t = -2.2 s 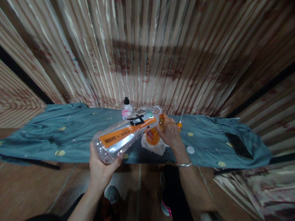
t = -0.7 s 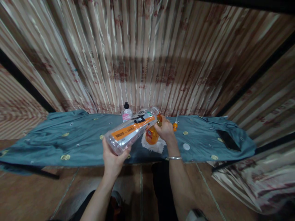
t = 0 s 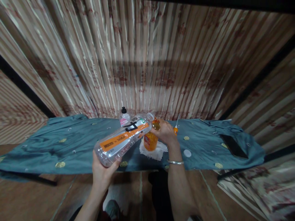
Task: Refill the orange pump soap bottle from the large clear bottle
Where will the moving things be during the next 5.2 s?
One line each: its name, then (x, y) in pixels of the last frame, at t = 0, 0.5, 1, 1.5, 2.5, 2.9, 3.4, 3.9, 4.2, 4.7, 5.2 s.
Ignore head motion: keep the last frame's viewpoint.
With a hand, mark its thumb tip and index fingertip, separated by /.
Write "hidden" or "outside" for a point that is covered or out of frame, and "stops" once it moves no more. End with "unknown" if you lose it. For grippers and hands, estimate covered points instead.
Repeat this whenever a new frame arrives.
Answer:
left hand: (119, 154)/(104, 143) (120, 153)/(108, 143) (118, 155)/(110, 146) (118, 153)/(110, 146) (118, 155)/(103, 141) (118, 155)/(102, 141) (120, 155)/(104, 140) (119, 153)/(105, 141) (121, 153)/(104, 140) stops

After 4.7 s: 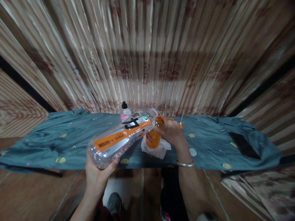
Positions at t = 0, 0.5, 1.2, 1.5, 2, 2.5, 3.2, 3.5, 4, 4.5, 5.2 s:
right hand: (153, 126)/(158, 124) (153, 126)/(157, 125) (153, 126)/(157, 124) (153, 126)/(157, 124) (154, 126)/(157, 124) (157, 122)/(158, 122) (156, 122)/(156, 117) stops

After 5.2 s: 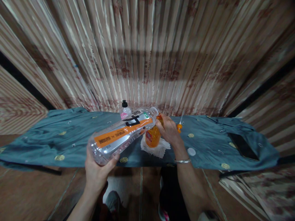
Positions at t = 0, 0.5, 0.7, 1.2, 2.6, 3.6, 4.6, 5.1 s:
left hand: (118, 151)/(101, 134) (117, 152)/(100, 135) (118, 151)/(100, 134) (119, 151)/(100, 133) (119, 151)/(104, 136) (119, 152)/(105, 140) unknown

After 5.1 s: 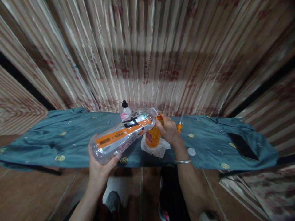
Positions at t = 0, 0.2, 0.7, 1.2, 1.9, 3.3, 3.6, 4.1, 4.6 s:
left hand: (122, 152)/(100, 134) (122, 152)/(104, 136) (121, 152)/(104, 136) (120, 150)/(105, 134) (120, 149)/(109, 133) (117, 147)/(112, 137) (119, 147)/(112, 137) (120, 149)/(107, 134) unknown

